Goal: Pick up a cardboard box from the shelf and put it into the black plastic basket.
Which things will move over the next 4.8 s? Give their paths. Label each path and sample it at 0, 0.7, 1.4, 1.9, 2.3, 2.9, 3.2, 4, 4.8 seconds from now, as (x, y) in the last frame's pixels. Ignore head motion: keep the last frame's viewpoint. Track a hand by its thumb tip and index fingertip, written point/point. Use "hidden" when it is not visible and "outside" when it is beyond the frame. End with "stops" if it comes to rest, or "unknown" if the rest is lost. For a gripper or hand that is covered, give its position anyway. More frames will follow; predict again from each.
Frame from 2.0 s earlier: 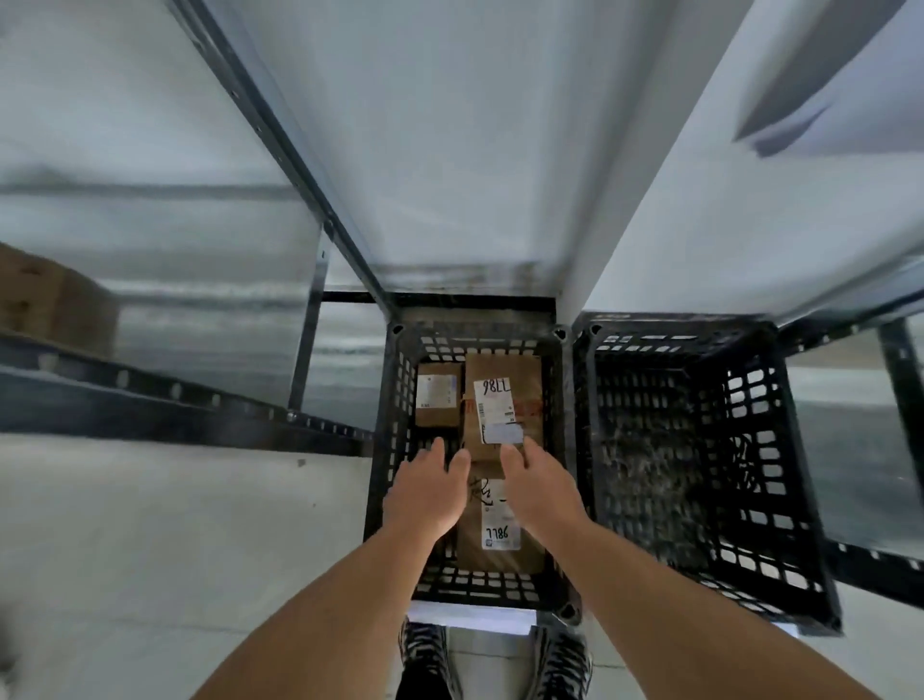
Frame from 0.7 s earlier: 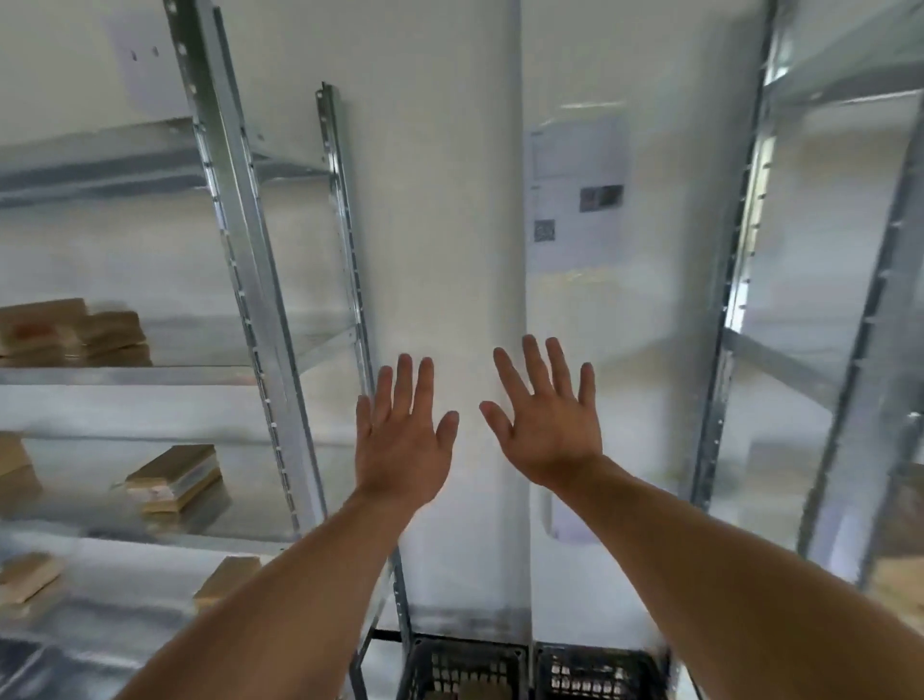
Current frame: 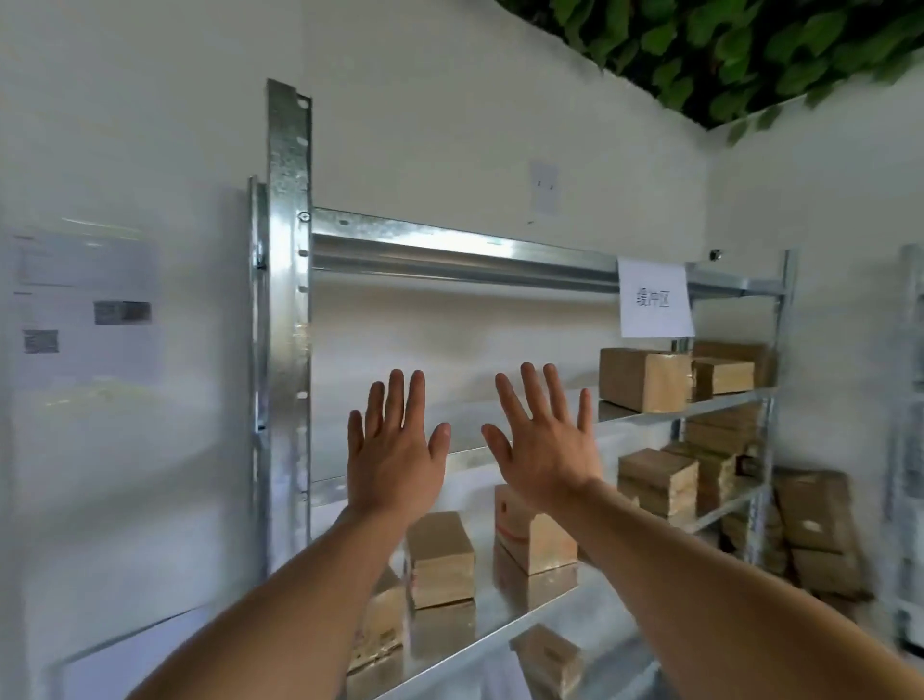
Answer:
long taped cardboard box with blue-white label: (644, 380) (644, 380) (664, 385) (626, 389) (614, 392) (634, 404) (645, 416) (660, 408) (623, 419)
left hand: (444, 414)/(414, 363) (703, 395)/(675, 365) (667, 349)/(657, 361) (653, 348)/(666, 358) (660, 350)/(665, 365) (691, 368)/(692, 385) (710, 374)/(719, 390) (748, 357)/(741, 379) (735, 384)/(735, 396)
right hand: (484, 418)/(500, 364) (757, 404)/(768, 374) (734, 353)/(729, 364) (692, 348)/(678, 367) (685, 355)/(684, 369) (722, 374)/(713, 387) (745, 381)/(735, 394) (778, 361)/(765, 375) (742, 375)/(727, 392)

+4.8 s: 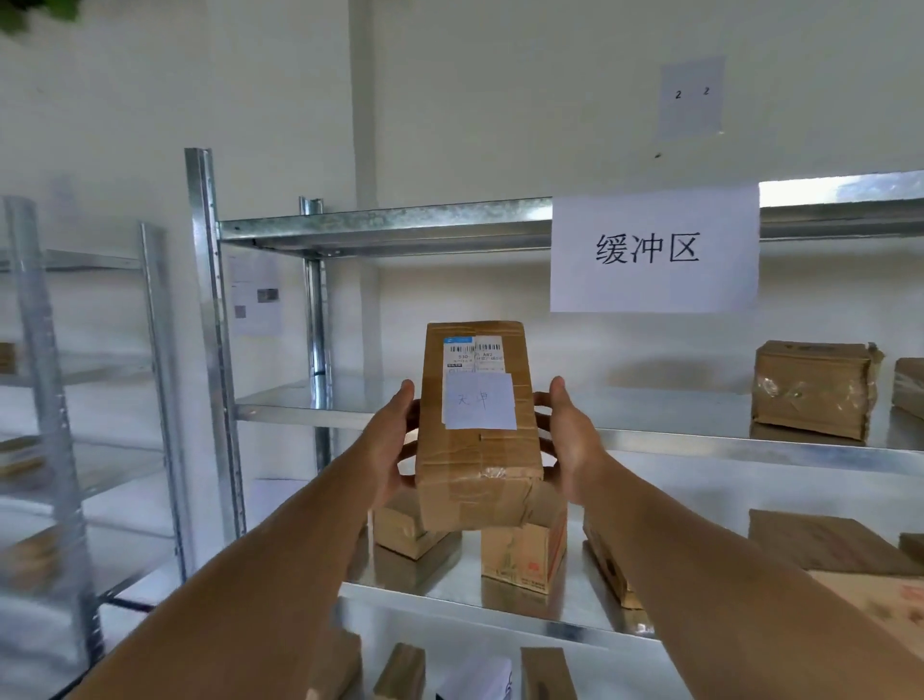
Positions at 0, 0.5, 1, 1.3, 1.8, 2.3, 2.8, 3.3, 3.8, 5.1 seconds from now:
long taped cardboard box with blue-white label: (478, 423) (280, 443) (111, 526) (22, 547) (49, 540) (154, 546) (208, 620) (231, 686) (236, 691) (232, 675)
left hand: (409, 385)/(442, 404) (221, 417)/(253, 433) (36, 508)/(72, 527) outside outside/(19, 542) (130, 527)/(142, 538) (196, 590)/(195, 613) (222, 658)/(216, 680) (229, 671)/(222, 678) (239, 652)/(233, 668)
right hand: (556, 384)/(517, 405) (346, 400)/(321, 429) (178, 473)/(153, 501) (98, 499)/(80, 522) (110, 512)/(80, 535) (192, 529)/(182, 546) (230, 608)/(219, 620) (247, 664)/(251, 679) (255, 673)/(251, 689) (249, 660)/(260, 671)

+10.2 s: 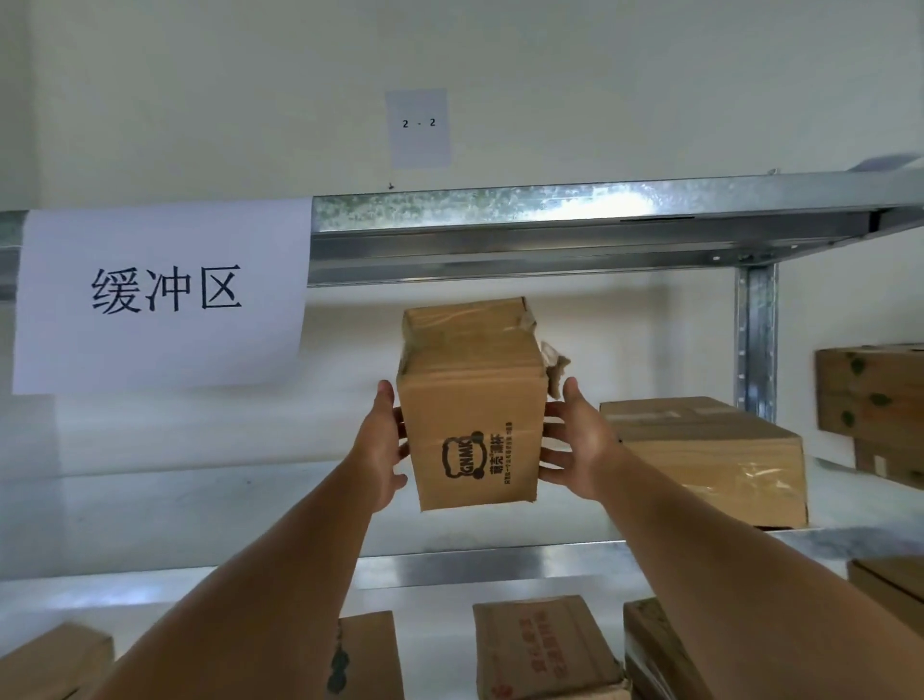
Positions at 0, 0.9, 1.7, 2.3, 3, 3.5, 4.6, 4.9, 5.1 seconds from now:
cardboard box with bear logo and 7786 label: (474, 407) (488, 432) (322, 503) outside outside outside outside outside outside
left hand: (381, 384)/(424, 407) (398, 380)/(441, 410) (200, 460)/(286, 469) outside outside outside outside outside outside
right hand: (568, 381)/(527, 412) (585, 379)/(536, 405) (453, 446)/(403, 485) outside outside outside outside outside outside

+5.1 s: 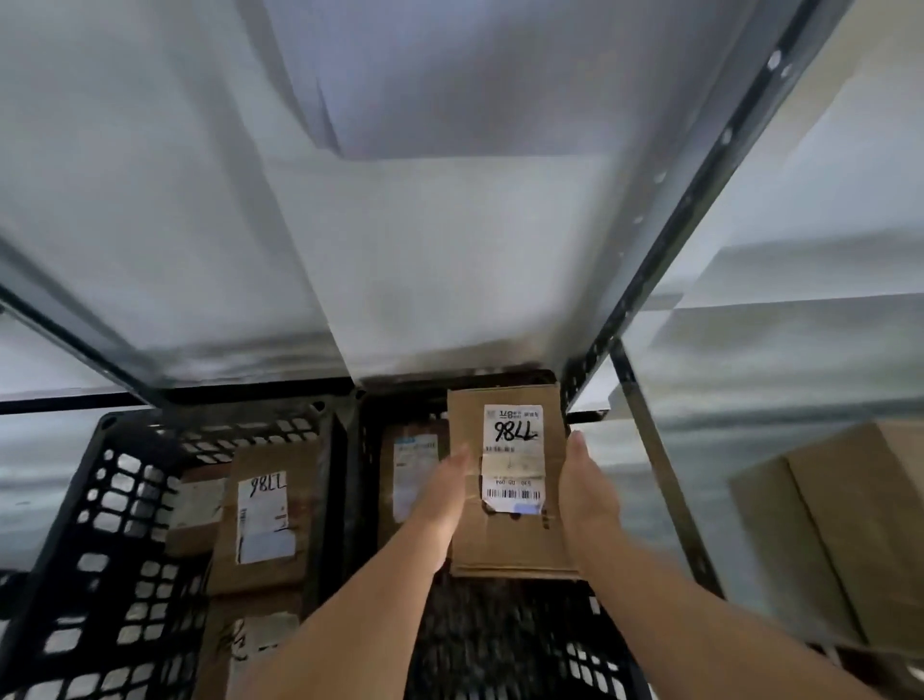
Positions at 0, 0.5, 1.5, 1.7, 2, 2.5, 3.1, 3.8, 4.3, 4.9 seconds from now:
cardboard box with bear logo and 7786 label: (511, 481) (494, 484) (492, 491) (493, 487) (494, 492) (485, 514) (485, 514) (485, 514) hidden hidden
left hand: (465, 442)/(460, 452) (467, 453)/(459, 460) (485, 455)/(480, 470) (486, 450)/(487, 473) (485, 451)/(481, 477) (457, 447)/(458, 450) (240, 331)/(204, 217) unknown
right hand: (581, 435)/(553, 460) (543, 449)/(531, 465) (524, 459)/(519, 471) (522, 459)/(520, 468) (513, 446)/(514, 469) (502, 461)/(500, 475) (434, 364)/(488, 294) unknown

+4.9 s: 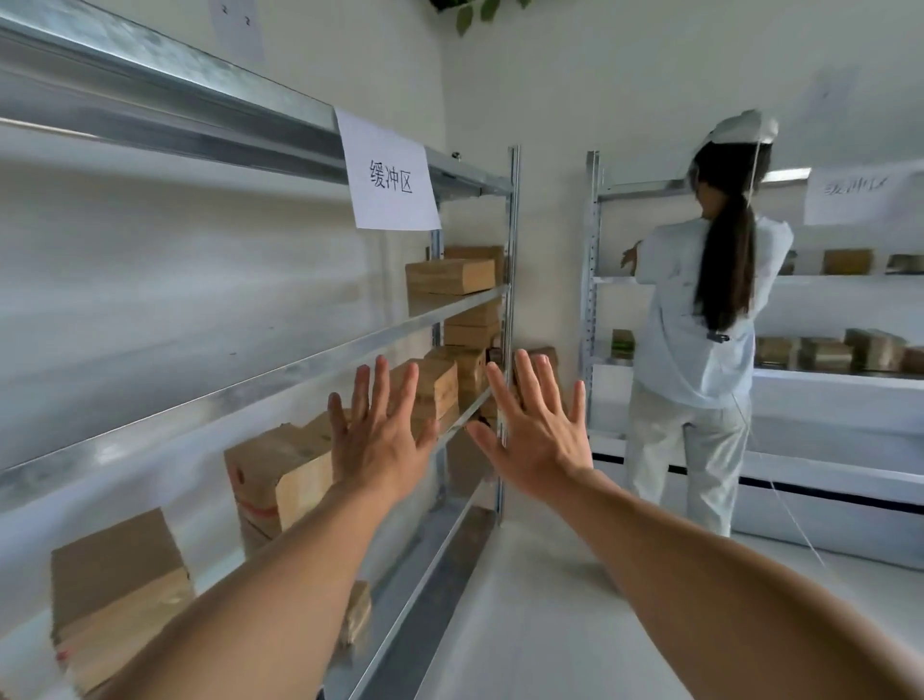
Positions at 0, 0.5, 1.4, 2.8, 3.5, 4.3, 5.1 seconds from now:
wide flat cardboard box with slanted label: (449, 276) (449, 276) (449, 276) (440, 275) (429, 309) (385, 410) (267, 553)
left hand: (437, 409)/(410, 355) (502, 311)/(479, 289) (464, 265)/(450, 274) (456, 248)/(453, 262) (481, 278)/(495, 283) (439, 342)/(444, 358) (335, 458)/(320, 466)
right hand: (473, 417)/(492, 356) (526, 322)/(537, 300) (512, 272)/(514, 266) (506, 254)/(487, 269) (501, 279)/(489, 301) (458, 323)/(452, 351) (322, 401)/(305, 425)

